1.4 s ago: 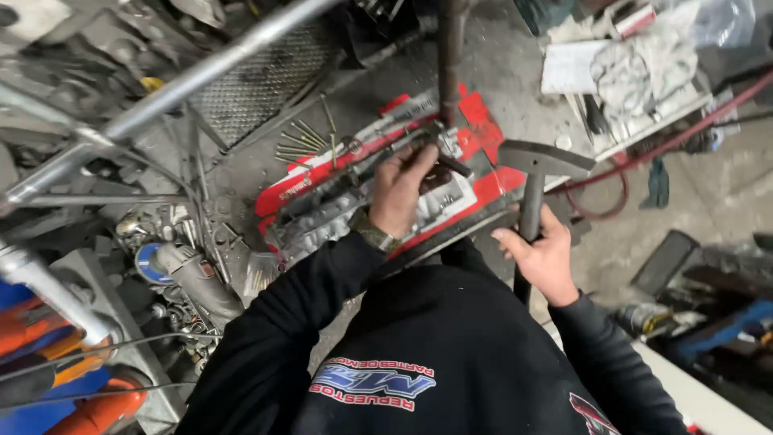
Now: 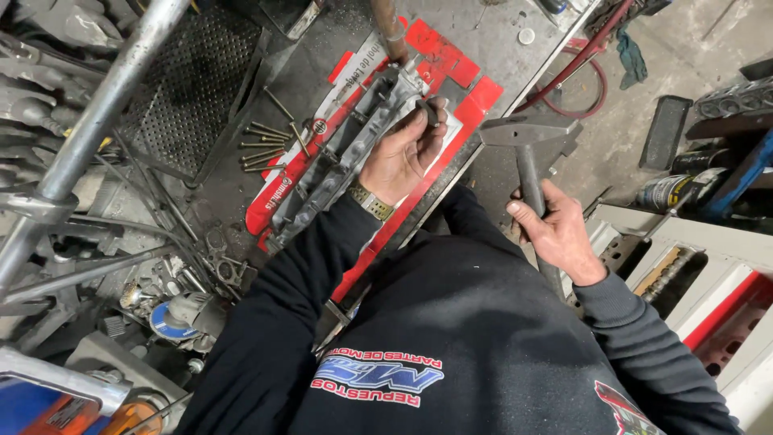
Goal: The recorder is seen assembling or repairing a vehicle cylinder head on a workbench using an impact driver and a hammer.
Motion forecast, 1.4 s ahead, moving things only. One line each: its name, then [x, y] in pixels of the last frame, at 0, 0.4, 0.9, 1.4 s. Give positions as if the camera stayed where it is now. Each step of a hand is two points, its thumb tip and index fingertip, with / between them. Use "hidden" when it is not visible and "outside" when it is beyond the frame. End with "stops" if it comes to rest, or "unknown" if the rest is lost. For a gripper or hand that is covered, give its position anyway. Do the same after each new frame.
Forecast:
dark metal impact driver: [428, 114] [443, 97] [450, 99] [452, 104]
aluminium cylinder head: [345, 155] [377, 193] stops
left hand: [426, 118]/[443, 106] [438, 110]/[445, 98] [446, 106]/[451, 102] [446, 113]/[453, 102]
right hand: [508, 204]/[518, 200] [511, 211]/[519, 207] [518, 214]/[524, 214] [514, 216]/[520, 219]

